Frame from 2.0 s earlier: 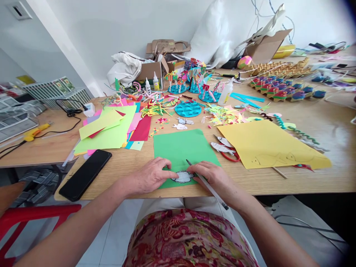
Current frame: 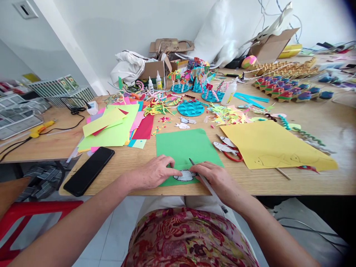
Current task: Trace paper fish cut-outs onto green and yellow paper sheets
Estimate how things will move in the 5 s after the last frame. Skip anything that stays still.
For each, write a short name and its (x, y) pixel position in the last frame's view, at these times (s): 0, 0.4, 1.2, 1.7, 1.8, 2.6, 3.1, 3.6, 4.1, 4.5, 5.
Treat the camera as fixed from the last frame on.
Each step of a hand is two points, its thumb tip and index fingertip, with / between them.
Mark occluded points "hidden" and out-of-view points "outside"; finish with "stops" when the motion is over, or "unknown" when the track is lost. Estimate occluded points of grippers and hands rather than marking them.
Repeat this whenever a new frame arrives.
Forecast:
clear pen with black end: (208, 185) (208, 185) (228, 179) (214, 182) (213, 183) (223, 186) (210, 183) (203, 180) (202, 182) stops
white paper fish cut-out: (185, 176) (185, 176) (187, 176) (186, 176) (186, 176) (186, 176) (181, 177) (179, 176) stops
left hand: (169, 172)/(181, 176) (169, 172)/(181, 177) (181, 179)/(184, 179) (181, 178)/(191, 176) (182, 178)/(191, 177) (181, 175)/(189, 178) (178, 174)/(181, 180) (177, 175)/(180, 180) stops
right hand: (196, 173)/(189, 173) (197, 172)/(189, 173) (211, 166)/(205, 165) (202, 173)/(193, 172) (200, 173)/(192, 172) (200, 175)/(195, 174) (188, 181)/(186, 184) (186, 181)/(182, 184) (184, 182)/(181, 185) stops

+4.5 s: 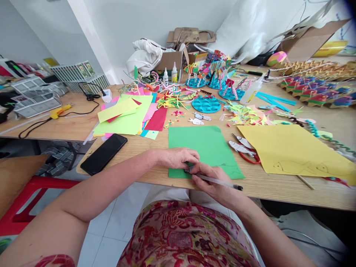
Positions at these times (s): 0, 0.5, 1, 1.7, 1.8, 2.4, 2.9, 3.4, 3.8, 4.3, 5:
clear pen with black end: (214, 180) (213, 180) (213, 180) (214, 181) (214, 181) (213, 181) (213, 182) (228, 190) (226, 189) (224, 185) (210, 162)
white paper fish cut-out: (189, 171) (188, 171) (188, 170) (188, 171) (188, 171) (188, 171) (188, 170) (194, 171) (200, 171) (194, 170) (190, 170)
left hand: (187, 169)/(189, 173) (187, 169)/(189, 173) (188, 168)/(189, 173) (187, 168)/(190, 173) (187, 168)/(190, 173) (187, 167)/(189, 172) (188, 165)/(190, 173) (189, 163)/(199, 173) (192, 176)/(198, 180) (198, 188)/(198, 181) (197, 187)/(200, 175)
right hand: (194, 175)/(192, 179) (193, 176)/(191, 177) (194, 175)/(192, 177) (195, 175)/(192, 177) (194, 175)/(192, 176) (193, 175)/(190, 176) (194, 174)/(192, 175) (209, 173)/(206, 170) (208, 172)/(204, 171) (205, 170)/(202, 171) (193, 166)/(193, 169)

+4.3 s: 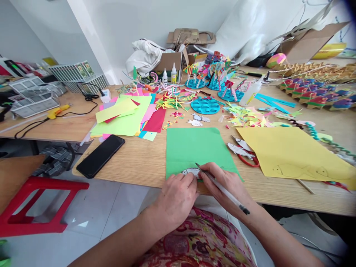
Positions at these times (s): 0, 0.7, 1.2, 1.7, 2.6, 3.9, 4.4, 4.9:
clear pen with black end: (222, 188) (208, 165) (209, 165) (208, 167) (223, 182) (219, 180) (221, 182) (221, 182)
right hand: (203, 173)/(200, 174) (191, 169)/(191, 172) (191, 169)/(191, 172) (190, 169)/(190, 172) (207, 172)/(199, 172) (201, 172)/(194, 171) (205, 171)/(198, 172) (204, 172)/(198, 172)

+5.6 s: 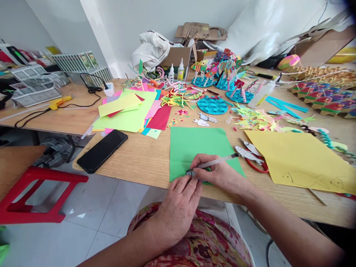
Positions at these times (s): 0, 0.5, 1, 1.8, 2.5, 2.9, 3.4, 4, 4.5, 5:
clear pen with black end: (213, 162) (213, 163) (213, 163) (217, 164) (218, 162) (219, 163) (221, 164) (226, 165) (229, 168) (229, 167)
white paper fish cut-out: (192, 174) (192, 175) (193, 174) (198, 176) (198, 175) (199, 174) stops
right hand: (194, 171)/(193, 173) (195, 172)/(193, 174) (196, 171)/(195, 173) (201, 170)/(199, 172) (204, 170)/(202, 170) (206, 170)/(203, 171) (207, 170)/(204, 171) (210, 170)/(209, 172) stops

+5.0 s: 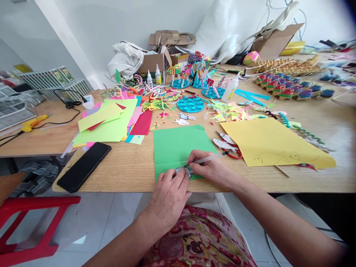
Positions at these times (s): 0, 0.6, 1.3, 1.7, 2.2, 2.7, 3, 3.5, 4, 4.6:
clear pen with black end: (206, 159) (207, 161) (210, 161) (209, 162) (209, 162) (211, 163) (213, 168) (215, 167) (217, 170) (219, 168)
right hand: (191, 166)/(191, 167) (193, 166)/(192, 168) (194, 166)/(194, 168) (194, 167)/(194, 169) (195, 167)/(195, 169) (195, 167)/(195, 170) (196, 169)/(196, 173) (196, 168)/(197, 171) stops

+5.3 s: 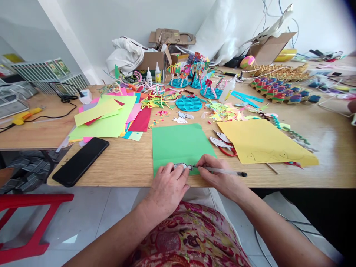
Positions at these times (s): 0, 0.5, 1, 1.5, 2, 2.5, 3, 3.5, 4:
clear pen with black end: (220, 171) (220, 177) (226, 166) (218, 170) (216, 170) (220, 168) (220, 164) (217, 163) (219, 168)

